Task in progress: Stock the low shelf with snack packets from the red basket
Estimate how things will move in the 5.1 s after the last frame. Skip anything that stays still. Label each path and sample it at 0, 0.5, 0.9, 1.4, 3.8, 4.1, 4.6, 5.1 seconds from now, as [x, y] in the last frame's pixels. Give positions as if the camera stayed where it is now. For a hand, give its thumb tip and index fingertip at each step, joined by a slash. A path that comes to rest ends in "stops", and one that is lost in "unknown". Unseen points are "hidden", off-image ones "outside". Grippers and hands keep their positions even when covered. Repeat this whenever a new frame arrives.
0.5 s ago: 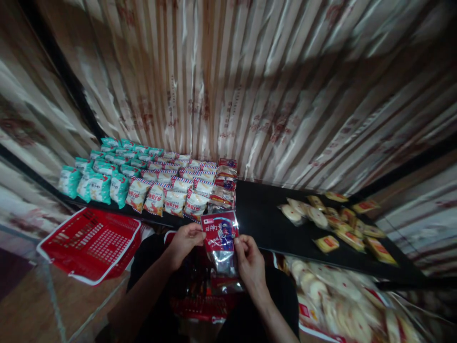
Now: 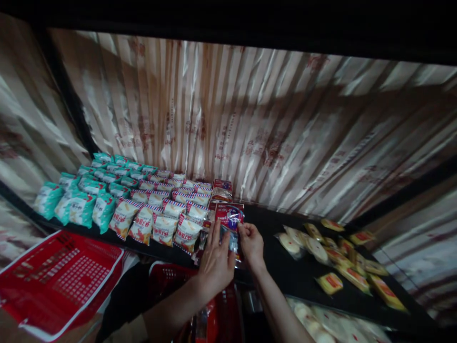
red and silver snack packet: [229, 229] [223, 204] [221, 200] stops
red and silver snack packet: hidden hidden hidden hidden [182, 318] [181, 309] [185, 319] [213, 284]
left hand: [230, 253]/[230, 232] [230, 228]/[228, 211] [224, 218]/[225, 211] [226, 222]/[226, 213] unknown
right hand: [239, 223]/[241, 229] [231, 199]/[231, 202] [230, 198]/[233, 193] [217, 196]/[218, 191] [178, 314]/[175, 312] [177, 336]/[169, 330] outside/[180, 313] [226, 311]/[216, 308]

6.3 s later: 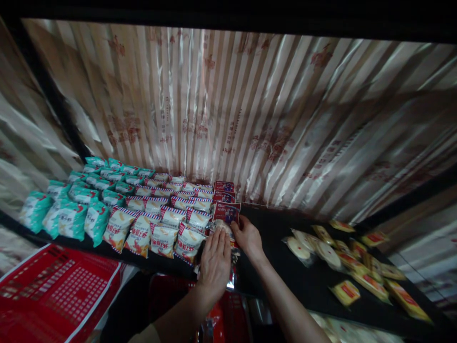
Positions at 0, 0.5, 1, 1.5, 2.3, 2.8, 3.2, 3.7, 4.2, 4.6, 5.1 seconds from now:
red and silver snack packet: hidden hidden hidden hidden hidden [185, 316] [196, 338] outside outside outside [270, 299]
left hand: [221, 252]/[229, 234] [223, 254]/[227, 237] [232, 260]/[227, 241] [225, 267]/[227, 250] unknown
right hand: [235, 222]/[234, 218] [216, 209]/[215, 203] [211, 210]/[214, 202] [223, 218]/[222, 210] unknown

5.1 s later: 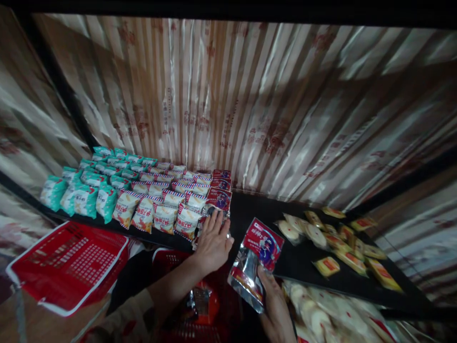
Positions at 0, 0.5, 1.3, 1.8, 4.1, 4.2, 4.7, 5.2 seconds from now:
red and silver snack packet: [255, 263] [247, 236] [219, 203] [220, 199] [217, 195] stops
red and silver snack packet: hidden hidden hidden hidden [186, 286] [187, 285] [198, 293] [235, 242]
left hand: [230, 238]/[229, 222] [222, 251]/[224, 232] [216, 244]/[219, 235] [216, 246]/[220, 235] [187, 286]/[185, 283] [187, 291]/[186, 287] [187, 299]/[185, 298] [218, 252]/[218, 237]
right hand: [255, 270]/[254, 263] [249, 238]/[248, 236] [224, 204]/[231, 196] [213, 192]/[215, 185] unknown

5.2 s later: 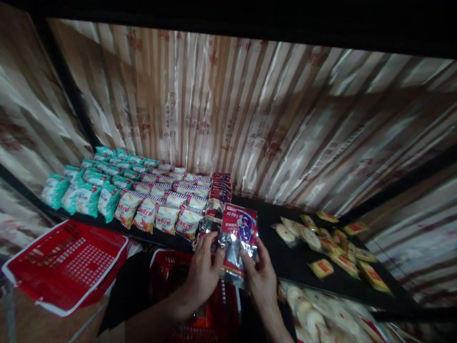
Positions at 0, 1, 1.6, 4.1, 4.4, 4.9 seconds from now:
red and silver snack packet: [236, 243] [221, 216] [218, 213] [219, 216] stops
left hand: [220, 252]/[220, 238] [216, 246]/[222, 233] [211, 252]/[217, 237] [187, 306]/[187, 307] [189, 317]/[185, 314] [179, 319]/[177, 312]
right hand: [243, 251]/[253, 238] [226, 215]/[235, 206] [213, 216]/[214, 207] [193, 295]/[194, 296] [198, 302]/[200, 305] [196, 305]/[193, 312]

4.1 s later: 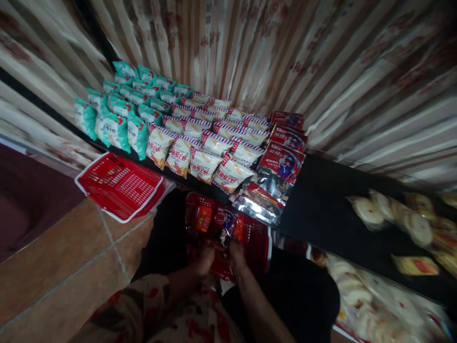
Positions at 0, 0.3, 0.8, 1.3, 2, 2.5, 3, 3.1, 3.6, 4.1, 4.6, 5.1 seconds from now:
red and silver snack packet: [224, 232] [226, 240] [227, 249] [303, 198] [295, 129] [288, 126] [285, 125] [285, 125] [289, 122] [287, 128] stops
left hand: [218, 243]/[218, 243] [220, 253]/[217, 249] [217, 269]/[214, 259] [281, 221]/[281, 193] [294, 148]/[300, 137] [290, 146]/[292, 135] [300, 142]/[291, 133] [301, 142]/[291, 133] [303, 141]/[294, 130] [286, 255]/[306, 255] [214, 234]/[210, 228] unknown
right hand: [225, 237]/[225, 237] [231, 247]/[232, 248] [239, 269]/[232, 266] [324, 211]/[307, 211] [312, 130]/[311, 130] [299, 123]/[295, 121] [286, 122]/[285, 125] [286, 122]/[285, 125] [296, 116]/[291, 120] [310, 211]/[304, 199] [206, 242]/[200, 237] unknown

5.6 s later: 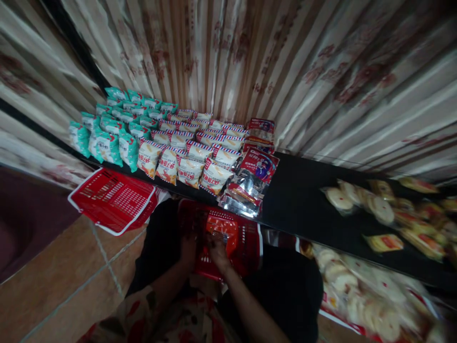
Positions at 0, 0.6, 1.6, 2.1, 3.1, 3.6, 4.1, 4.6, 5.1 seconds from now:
red and silver snack packet: [199, 233] [200, 266] [259, 230] [286, 160] [265, 136] [267, 127] [265, 130] stops
left hand: [196, 228]/[196, 229] [193, 257]/[197, 257] [234, 242]/[230, 224] [264, 192]/[277, 170] [256, 155]/[261, 145] [260, 155]/[263, 150] [267, 160]/[263, 151] [260, 160]/[258, 154] [261, 159]/[260, 152]
right hand: [207, 240]/[203, 235] [205, 264]/[199, 246] [284, 228]/[270, 219] [299, 146]/[296, 149] [278, 133]/[276, 130] unknown

